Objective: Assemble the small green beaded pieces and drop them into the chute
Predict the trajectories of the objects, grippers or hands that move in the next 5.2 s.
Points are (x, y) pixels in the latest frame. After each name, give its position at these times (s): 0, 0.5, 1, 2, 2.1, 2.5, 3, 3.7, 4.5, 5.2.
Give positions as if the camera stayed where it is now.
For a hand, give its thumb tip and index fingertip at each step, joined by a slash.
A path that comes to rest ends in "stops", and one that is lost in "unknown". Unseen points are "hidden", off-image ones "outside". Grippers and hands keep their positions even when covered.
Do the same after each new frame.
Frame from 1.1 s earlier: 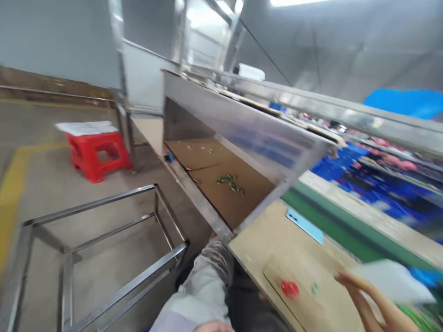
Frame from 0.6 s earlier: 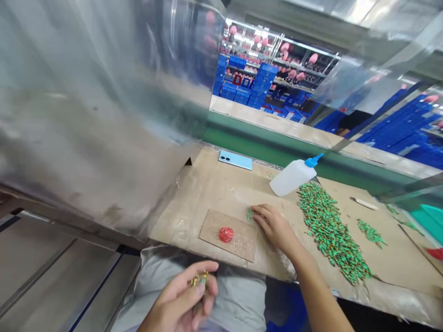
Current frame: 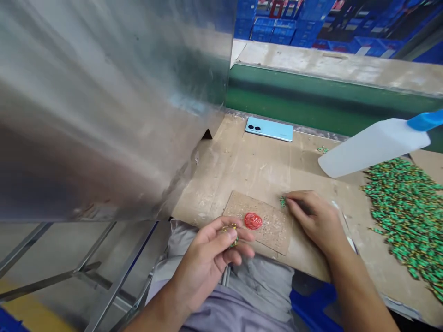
bunch of small gold metal pieces: (230, 234) (238, 246) (245, 258) (237, 261) (234, 256) (226, 248) (230, 257) (230, 251) hidden hidden
small green beaded piece: hidden hidden hidden hidden (263, 236) (262, 219) (261, 219) (258, 219) stops
left hand: (240, 231)/(239, 228) (248, 230)/(244, 250) (269, 243)/(278, 248) (258, 249)/(265, 259) (253, 243)/(262, 253) (241, 237)/(251, 232) (247, 246)/(256, 258) (237, 238)/(247, 232) (239, 243)/(249, 232) (239, 245)/(248, 235)
right hand: (287, 202)/(284, 201) (292, 197)/(289, 198) (276, 243)/(274, 246) (268, 249)/(266, 253) (270, 241)/(267, 243) (268, 227)/(262, 226) (261, 247)/(253, 250) (263, 221)/(261, 225) (258, 220)/(260, 227) (261, 218)/(263, 227)

